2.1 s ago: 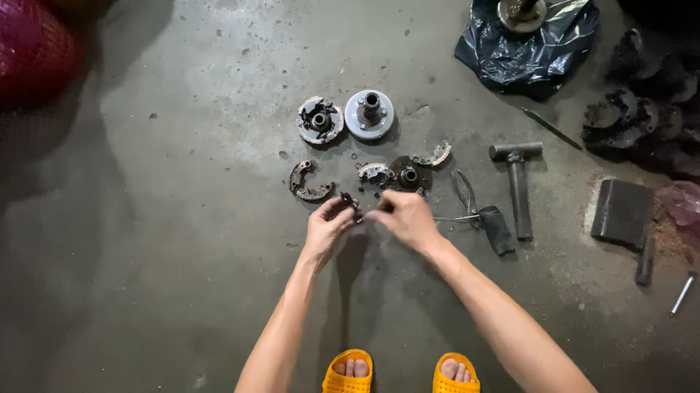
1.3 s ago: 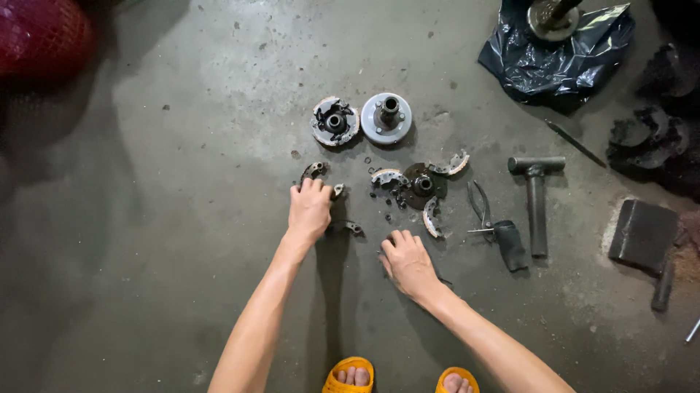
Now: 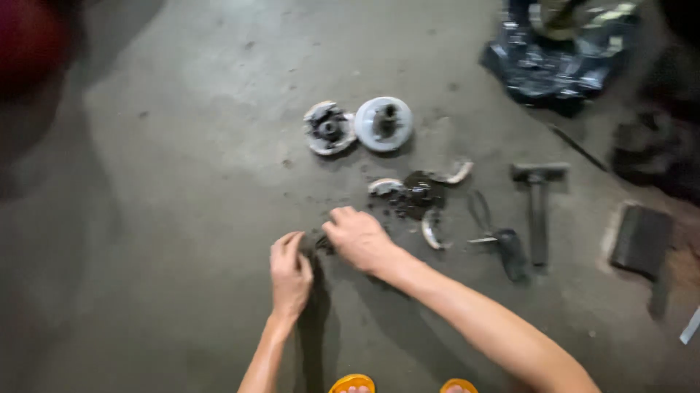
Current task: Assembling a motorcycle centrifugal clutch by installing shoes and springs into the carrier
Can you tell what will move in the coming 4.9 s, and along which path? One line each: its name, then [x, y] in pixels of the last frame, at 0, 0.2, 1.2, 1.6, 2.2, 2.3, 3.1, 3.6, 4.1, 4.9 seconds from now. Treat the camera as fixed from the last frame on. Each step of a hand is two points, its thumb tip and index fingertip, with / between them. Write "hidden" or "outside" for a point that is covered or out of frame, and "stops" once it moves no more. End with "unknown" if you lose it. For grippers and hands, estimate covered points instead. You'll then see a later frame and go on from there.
bunch of worn dark clutch shoes: [324, 242] [316, 247] [439, 211] [600, 71] [648, 78] hidden hidden hidden hidden hidden
right hand: [336, 239]/[333, 229] [331, 241]/[332, 233] [437, 226]/[438, 212] [607, 78]/[602, 77] [635, 90]/[652, 79] [650, 68]/[665, 49] [419, 224]/[416, 216] [416, 207]/[418, 198] [424, 183]/[427, 185] [424, 176]/[424, 171]

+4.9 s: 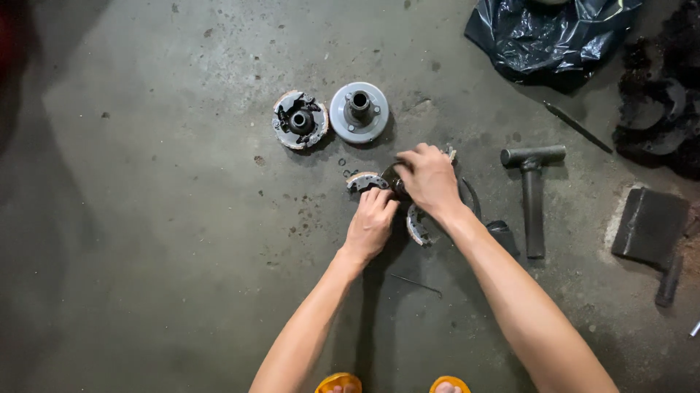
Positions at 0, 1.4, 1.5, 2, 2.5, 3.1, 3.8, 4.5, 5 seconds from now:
clutch carrier with three shoes: [398, 183] [398, 183] [398, 183] [398, 183] [398, 183] [403, 186] [372, 238] stops
left hand: [396, 202]/[396, 205] [346, 224]/[349, 214] [353, 219]/[360, 210] [380, 219]/[378, 218] [341, 202]/[342, 192] [401, 186]/[402, 176] [372, 246]/[377, 236] [369, 247]/[375, 239] [375, 246]/[376, 236]
right hand: [400, 168]/[400, 162] [398, 229]/[401, 222] [430, 211]/[428, 201] [430, 199]/[427, 190] [424, 193]/[422, 187] [427, 200]/[431, 187] [390, 216]/[386, 209] [375, 223]/[370, 214] [425, 226]/[422, 207]

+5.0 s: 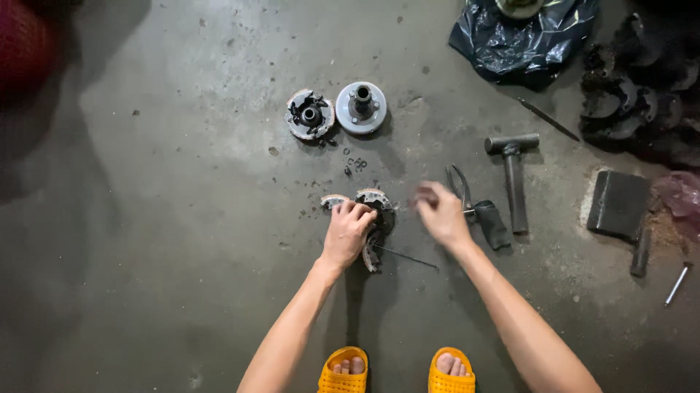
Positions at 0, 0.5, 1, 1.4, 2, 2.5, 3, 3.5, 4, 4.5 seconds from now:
clutch carrier with three shoes: [369, 218] [359, 210] [362, 205] stops
thin wire hook: [405, 257] [446, 257] hidden hidden hidden hidden hidden hidden hidden hidden
left hand: [375, 224]/[376, 213] [367, 220]/[345, 189] [367, 217]/[345, 186] [367, 216]/[351, 181] [369, 219]/[352, 185] [369, 216]/[350, 186] stops
right hand: [421, 204]/[419, 187] [461, 260]/[462, 263] [427, 197]/[431, 179] [384, 184]/[380, 180] [374, 193]/[383, 182] [371, 193]/[384, 185] [394, 174]/[413, 167] [373, 196]/[378, 187] [383, 181]/[383, 166] [372, 193]/[380, 188]

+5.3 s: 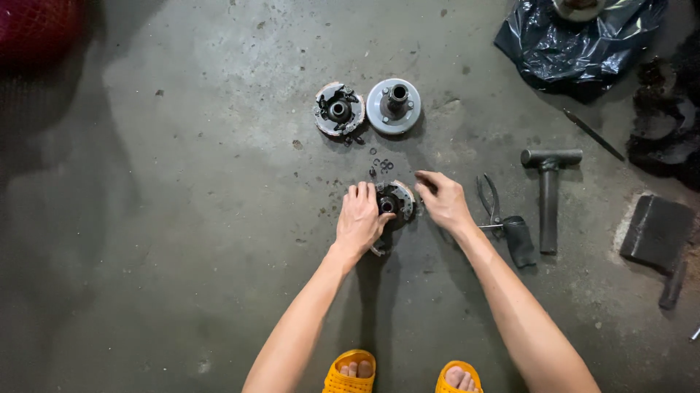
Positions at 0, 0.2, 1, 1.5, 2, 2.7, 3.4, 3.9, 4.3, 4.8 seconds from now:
clutch carrier with three shoes: [388, 205] [387, 207] [395, 212] [396, 213] [398, 211] [399, 211] stops
left hand: [393, 220]/[372, 187] [394, 220]/[373, 188] [392, 236]/[383, 188] [389, 240]/[385, 192] [393, 240]/[385, 191] [393, 239]/[386, 190] [392, 238]/[387, 190] [394, 241]/[388, 190] [393, 241]/[390, 191] [397, 240]/[393, 191]
right hand: [418, 189]/[416, 175] [406, 193]/[398, 183] [429, 225]/[424, 214] [412, 212]/[418, 207] [432, 249]/[427, 203] [421, 209]/[429, 193] [415, 208]/[419, 203] [435, 210]/[434, 184] [421, 203]/[423, 197] [420, 199]/[422, 196]

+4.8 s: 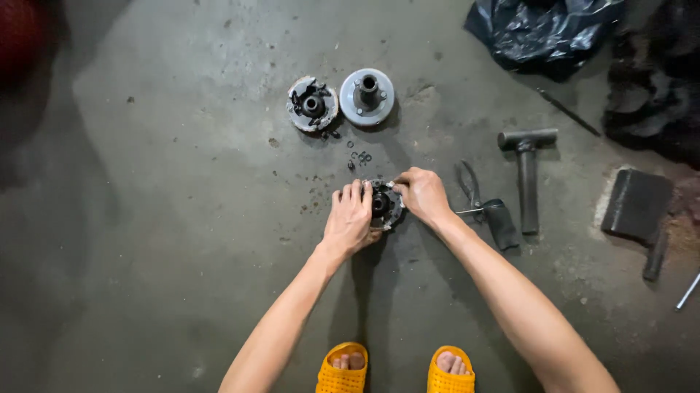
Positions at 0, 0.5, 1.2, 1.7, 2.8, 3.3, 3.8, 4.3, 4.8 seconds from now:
clutch carrier with three shoes: [378, 204] [370, 202] [365, 196] stops
left hand: [375, 231]/[366, 183] [367, 240]/[387, 187] [349, 154]/[348, 148] [346, 146]/[340, 141] [352, 211]/[350, 211] [354, 209]/[348, 207] [353, 207]/[343, 203] [342, 148]/[341, 147] [338, 149]/[334, 149]
right hand: [394, 189]/[397, 186] [432, 177]/[432, 162] [361, 160]/[369, 155] [382, 177]/[384, 162] [344, 139]/[345, 133] [370, 159]/[371, 154] [385, 211]/[388, 207] [388, 207]/[390, 204] [388, 205]/[389, 203]

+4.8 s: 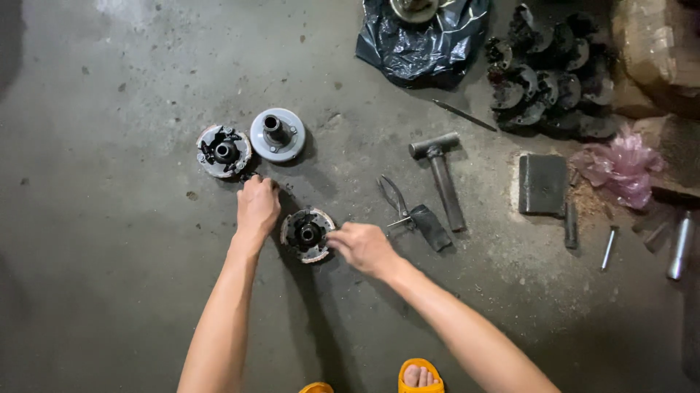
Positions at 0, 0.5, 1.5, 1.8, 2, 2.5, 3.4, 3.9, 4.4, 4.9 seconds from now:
metal pliers: [395, 201] [395, 201] [398, 185] [316, 218] [299, 228] [294, 232] [309, 220] [330, 225] [344, 230] [338, 224]
small black clutch spring: hidden hidden [271, 208] [266, 210] [268, 209] [266, 213] [292, 224] [288, 221] [299, 209] [303, 211]
left hand: [275, 192]/[271, 192] [273, 194]/[270, 186] [266, 207]/[264, 202] [267, 216]/[264, 211] [272, 216]/[269, 214] [281, 222]/[278, 220] [289, 226]/[290, 226] [287, 227]/[287, 226] [295, 205]/[297, 208] [302, 222]/[301, 210]
right hand: [330, 239]/[331, 236] [403, 212]/[411, 202] [376, 158]/[374, 177] [311, 235]/[306, 235] [307, 233]/[305, 246] [296, 235]/[312, 254] [300, 232]/[302, 241] [329, 215]/[325, 232] [352, 222]/[345, 236] [341, 218]/[338, 219]

